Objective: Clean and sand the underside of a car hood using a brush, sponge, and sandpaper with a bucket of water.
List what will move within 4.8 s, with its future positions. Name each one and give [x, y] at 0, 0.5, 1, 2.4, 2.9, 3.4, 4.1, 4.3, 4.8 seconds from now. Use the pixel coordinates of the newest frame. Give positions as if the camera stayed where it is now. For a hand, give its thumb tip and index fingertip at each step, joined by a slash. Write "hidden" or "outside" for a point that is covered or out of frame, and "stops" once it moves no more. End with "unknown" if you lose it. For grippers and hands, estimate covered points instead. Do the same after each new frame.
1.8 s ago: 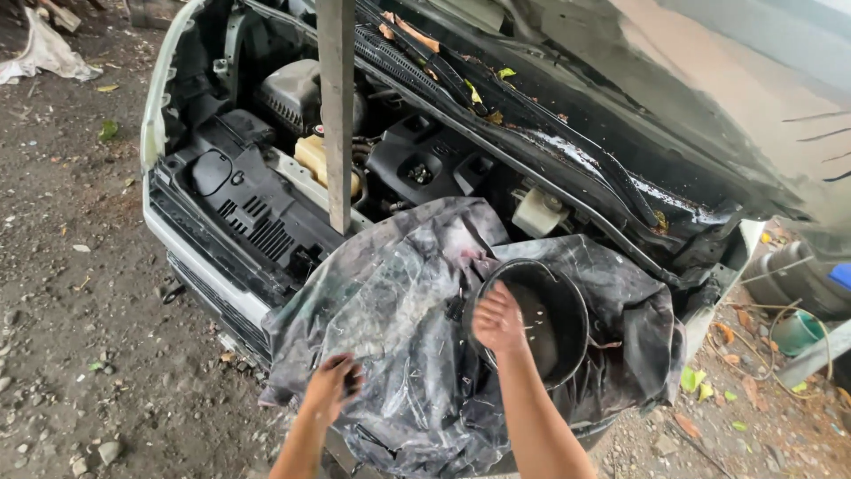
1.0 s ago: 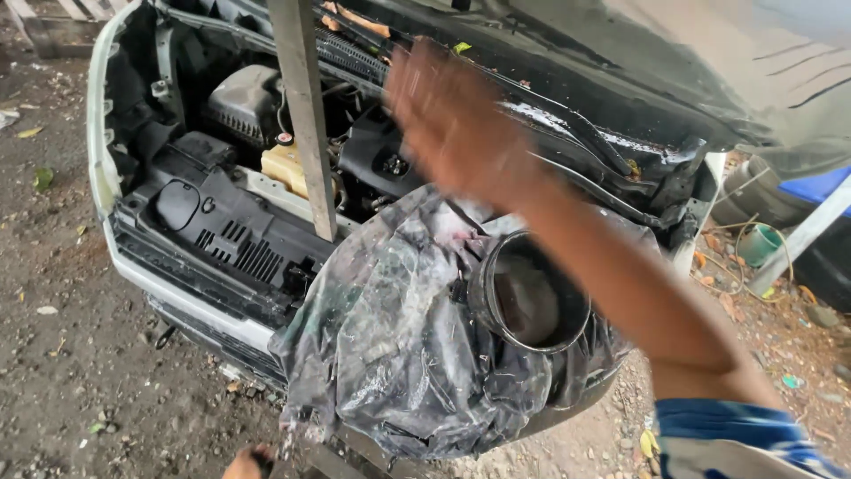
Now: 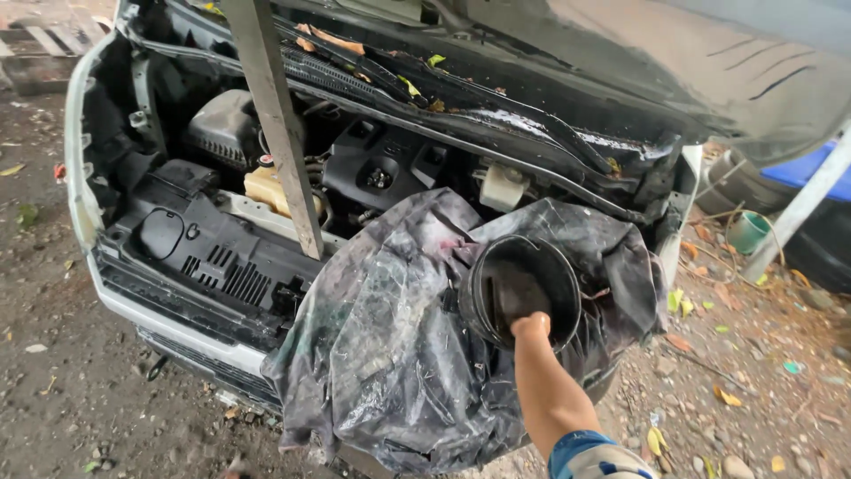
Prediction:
folded gray sandpaper: hidden hidden [536, 314] [594, 70] [556, 70] [528, 82] [638, 105] [481, 104] [474, 97]
left hand: [258, 429]/[260, 418] [531, 309]/[533, 318] [521, 315]/[507, 319] unknown
right hand: [533, 292]/[527, 281] [550, 269]/[541, 282] [539, 324]/[536, 318] [561, 103]/[565, 52] [532, 92]/[539, 30] [504, 94]/[499, 30] [613, 125]/[620, 82] [491, 92]/[473, 49] [458, 86]/[421, 34]

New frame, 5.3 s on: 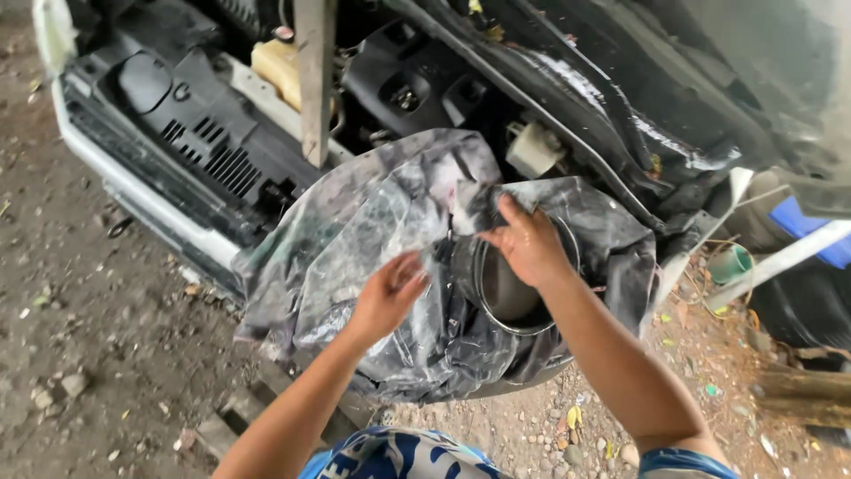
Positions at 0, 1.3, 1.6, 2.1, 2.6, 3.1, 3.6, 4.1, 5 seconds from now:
folded gray sandpaper: [479, 208] [771, 59] [743, 67] [757, 49] [758, 45] [714, 7] outside outside [690, 32]
left hand: [423, 282]/[413, 255] [369, 328]/[362, 320] [424, 338]/[420, 321] [411, 333]/[402, 329] [379, 340]/[377, 335] [357, 330]/[352, 324] [363, 306]/[359, 295] [331, 311]/[327, 298] [374, 311]/[371, 297]
right hand: [508, 203]/[493, 195] [768, 56]/[826, 3] [701, 79]/[738, 10] [720, 58]/outside [702, 51]/outside [695, 1]/outside outside outside [713, 13]/outside

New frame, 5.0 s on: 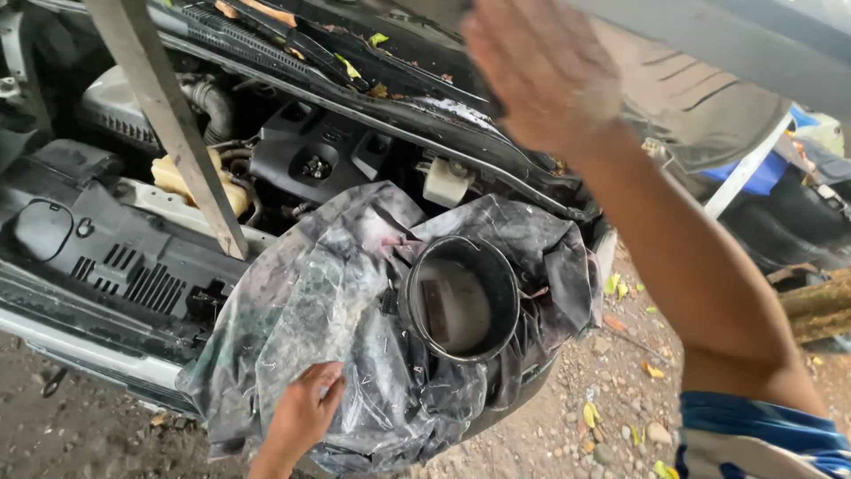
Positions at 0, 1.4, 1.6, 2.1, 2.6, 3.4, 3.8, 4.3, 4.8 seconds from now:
folded gray sandpaper: [505, 73] [551, 71] [549, 78] [545, 95] [562, 105] [571, 83] [552, 93] [560, 72] [609, 99]
left hand: [341, 381]/[336, 366] [356, 389]/[355, 371] [337, 385]/[333, 370] [346, 391]/[343, 373] [359, 383]/[359, 365] [375, 375]/[372, 358] [375, 373]/[372, 356] [388, 380]/[383, 361] [381, 404]/[377, 383]
right hand: [518, 53]/[491, 11] [537, 71]/[527, 30] [553, 87]/[589, 45] [545, 96]/[581, 49] [571, 104]/[609, 61] [584, 82]/[632, 48] [573, 89]/[622, 54] [576, 80]/[611, 36] [605, 104]/[651, 59]

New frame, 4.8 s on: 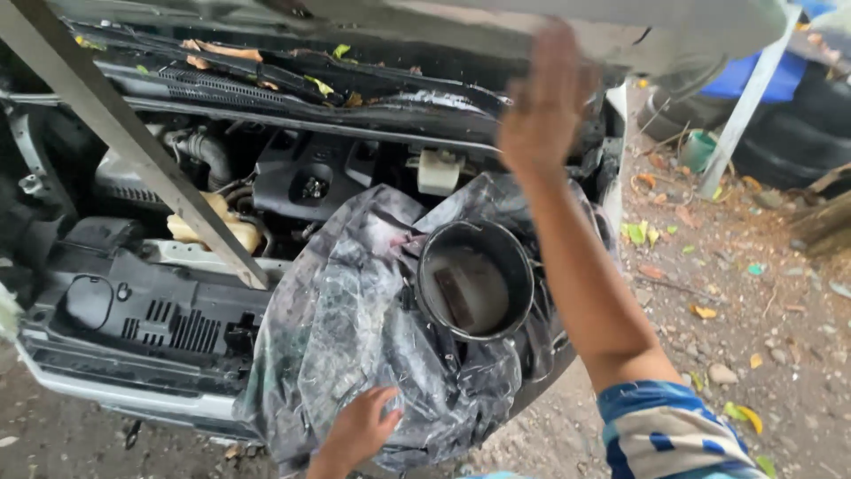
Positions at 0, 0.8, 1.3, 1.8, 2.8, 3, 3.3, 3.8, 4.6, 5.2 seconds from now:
folded gray sandpaper: [539, 73] [482, 80] [606, 338] [658, 392] [490, 289] [481, 297] [475, 300] [405, 52] [518, 71] [580, 129]
left hand: [399, 409]/[392, 389] [421, 373]/[419, 345] [348, 6]/outside [603, 131]/[577, 73] [511, 307]/[503, 298] [479, 296]/[458, 281] [478, 291]/[484, 308] [450, 51]/[438, 50] [545, 80]/[514, 41] [560, 135]/[594, 124]
right hand: [537, 79]/[568, 25] [497, 85]/[518, 37] [615, 339]/[610, 326] [602, 381]/[583, 389] [509, 299]/[494, 294] [493, 299]/[481, 296] [482, 300]/[479, 302] [557, 339]/[546, 334] [537, 370]/[529, 363] [478, 386]/[468, 383]

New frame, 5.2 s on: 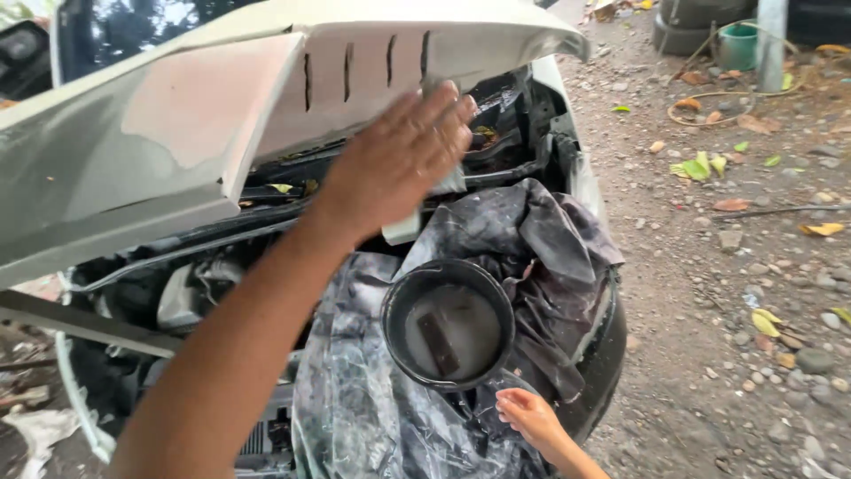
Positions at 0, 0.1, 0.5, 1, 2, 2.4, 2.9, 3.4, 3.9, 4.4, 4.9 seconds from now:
folded gray sandpaper: [445, 140] [389, 87] [406, 84] [451, 80] [438, 159] [427, 196] [414, 249] [420, 282] [428, 314] [420, 327] [413, 312]
wet beige rag: hidden hidden hidden hidden hidden hidden hidden hidden hidden [453, 316] [463, 292]
left hand: [425, 156]/[459, 128] [379, 141]/[413, 106] [379, 121]/[409, 82] [439, 106]/[477, 67] [426, 170]/[446, 138] [420, 201]/[415, 196] [414, 254]/[408, 244] [414, 288]/[404, 284] [425, 318]/[415, 314] [416, 331]/[406, 328] [411, 317]/[401, 309]
right hand: [503, 399]/[497, 395] [501, 395]/[495, 390] [472, 384]/[474, 391] [449, 185]/[447, 162] [470, 101]/[482, 58] [447, 213]/[444, 194] [445, 258]/[440, 265] [478, 346]/[478, 346] [458, 294]/[466, 293] [462, 326]/[461, 320] [463, 275]/[462, 275]

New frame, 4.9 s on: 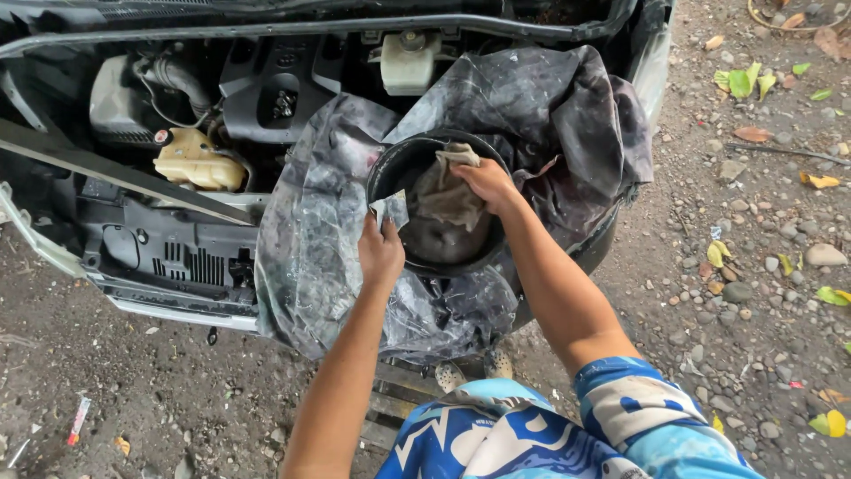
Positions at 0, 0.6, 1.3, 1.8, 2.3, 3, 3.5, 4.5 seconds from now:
folded gray sandpaper: [390, 210] [391, 213] [386, 237] [385, 232] [374, 231] [331, 248] [356, 253] hidden
wet beige rag: [449, 189] [435, 214] [428, 174] [445, 200] [445, 207] [452, 164] [469, 162] [429, 141]
left hand: [387, 217]/[375, 206] [386, 219]/[380, 208] [378, 244]/[374, 231] [379, 239]/[372, 230] [369, 239]/[367, 227] [339, 249]/[335, 245] [350, 264]/[324, 245] [444, 186]/[428, 172]
right hand: [452, 168]/[449, 167] [430, 239]/[435, 229] [420, 201]/[409, 176] [421, 240]/[432, 212] [430, 179]/[435, 178] [452, 168]/[449, 167] [464, 143]/[455, 144] [447, 170]/[445, 163]

